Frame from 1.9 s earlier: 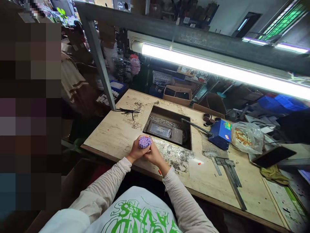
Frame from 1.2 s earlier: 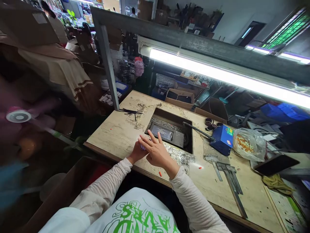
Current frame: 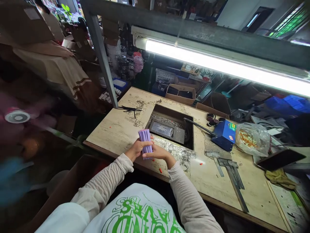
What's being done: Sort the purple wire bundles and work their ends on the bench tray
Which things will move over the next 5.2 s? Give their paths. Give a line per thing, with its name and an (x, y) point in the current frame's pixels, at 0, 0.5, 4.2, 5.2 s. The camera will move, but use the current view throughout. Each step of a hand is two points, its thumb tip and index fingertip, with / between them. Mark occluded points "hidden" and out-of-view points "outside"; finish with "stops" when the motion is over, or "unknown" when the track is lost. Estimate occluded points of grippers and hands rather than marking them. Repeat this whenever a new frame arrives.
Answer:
purple wire bundle: (146, 141) (145, 136) (175, 155) (177, 164)
orange rubber band: hidden hidden (255, 132) (191, 145)
left hand: (153, 143)/(152, 138) (151, 140)/(149, 137) (188, 156)/(175, 147) (188, 173)/(184, 166)
right hand: (145, 155)/(145, 149) (143, 147)/(146, 134) (257, 129)/(251, 130) (205, 172)/(188, 127)

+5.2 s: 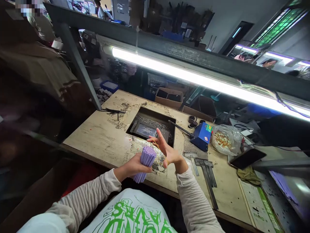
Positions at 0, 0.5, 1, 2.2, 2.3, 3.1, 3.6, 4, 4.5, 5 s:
purple wire bundle: (145, 164) (135, 152) (133, 154) (115, 139) (114, 138) (105, 135) stops
T-shaped metal scraper: (193, 162) (193, 162) (193, 162) (193, 162) (193, 162) (193, 159) (156, 131) (143, 126) (145, 128) (157, 130)
orange rubber band: (155, 145) (157, 156) hidden hidden hidden (110, 136) (110, 137) (110, 137) (111, 137) hidden
left hand: (153, 172)/(151, 166) (143, 153)/(144, 146) (136, 154)/(136, 149) (119, 142)/(120, 140) (119, 142)/(120, 140) (115, 137)/(114, 136) stops
right hand: (163, 169)/(156, 129) (156, 168)/(159, 138) (127, 156)/(124, 148) (114, 148)/(118, 136) (118, 149)/(119, 136) (195, 167)/(197, 168) (160, 131)/(159, 131) (146, 125)/(145, 125) (148, 125)/(148, 126) (160, 129)/(160, 129)

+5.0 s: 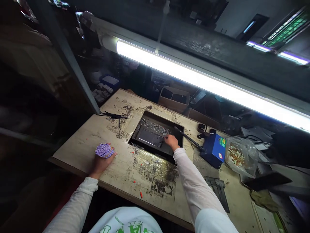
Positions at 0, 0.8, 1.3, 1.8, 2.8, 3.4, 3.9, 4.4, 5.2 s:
purple wire bundle: (105, 151) (105, 150) (125, 157) (138, 179) (147, 132) (146, 132) (146, 132) (146, 132) (154, 143)
T-shaped metal scraper: (161, 138) (189, 159) (202, 183) stops
left hand: (115, 152)/(113, 149) (114, 152)/(113, 149) (129, 169)/(130, 163) unknown
right hand: (166, 138)/(165, 138) (196, 167)/(195, 164) (181, 176)/(185, 166) (135, 177)/(137, 171) (147, 128)/(148, 129) (145, 128)/(146, 128) (146, 128)/(146, 129) (146, 128)/(146, 129) (156, 142)/(157, 141)

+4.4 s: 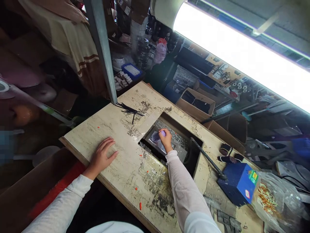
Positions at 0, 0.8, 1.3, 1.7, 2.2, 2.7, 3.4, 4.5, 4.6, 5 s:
purple wire bundle: (159, 135) (170, 155) (148, 163) (130, 158) (128, 156) (144, 164) (176, 149) (168, 142) (171, 143) (168, 151)
left hand: (116, 151)/(116, 142) (117, 152)/(115, 142) (153, 181)/(156, 157) (137, 169)/(138, 156) (136, 169)/(137, 159) (153, 171)/(154, 163) (122, 158)/(121, 149) stops
right hand: (160, 132)/(160, 132) (173, 155)/(174, 155) (170, 166)/(158, 160) (153, 168)/(148, 166) (141, 172)/(145, 165) (156, 179)/(149, 169) (184, 147)/(183, 149) (172, 138)/(173, 137) (172, 143)/(173, 142) (171, 154)/(172, 155)

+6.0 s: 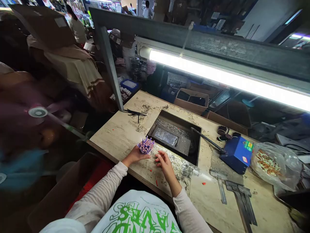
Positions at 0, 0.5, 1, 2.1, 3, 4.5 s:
purple wire bundle: (146, 147) (152, 148) (160, 158) (162, 157) (146, 149) (162, 159)
left hand: (151, 157)/(151, 146) (160, 155)/(157, 149) (167, 167)/(166, 159) (168, 168)/(162, 162) (149, 159)/(150, 151) (168, 168)/(162, 164)
right hand: (158, 154)/(158, 152) (147, 159)/(149, 150) (152, 170)/(152, 160) (151, 174)/(152, 172) (153, 164)/(154, 157) (151, 176)/(153, 174)

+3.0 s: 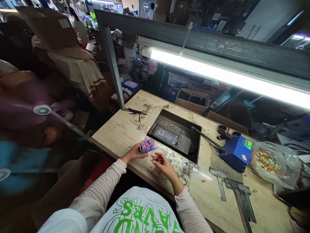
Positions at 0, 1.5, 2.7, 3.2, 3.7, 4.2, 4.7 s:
purple wire bundle: (147, 146) (162, 155) (149, 153) (149, 152) (151, 150) (150, 147) (149, 146)
left hand: (150, 156)/(151, 148) (168, 163)/(163, 160) (155, 158)/(156, 149) (153, 157)/(154, 152) (156, 148)/(159, 152) (153, 140)/(157, 136) (156, 149)/(156, 146)
right hand: (153, 161)/(154, 154) (152, 172)/(154, 170) (150, 169)/(148, 160) (159, 151)/(154, 158) (148, 160)/(145, 157) (144, 162)/(146, 157) (144, 163)/(145, 159)

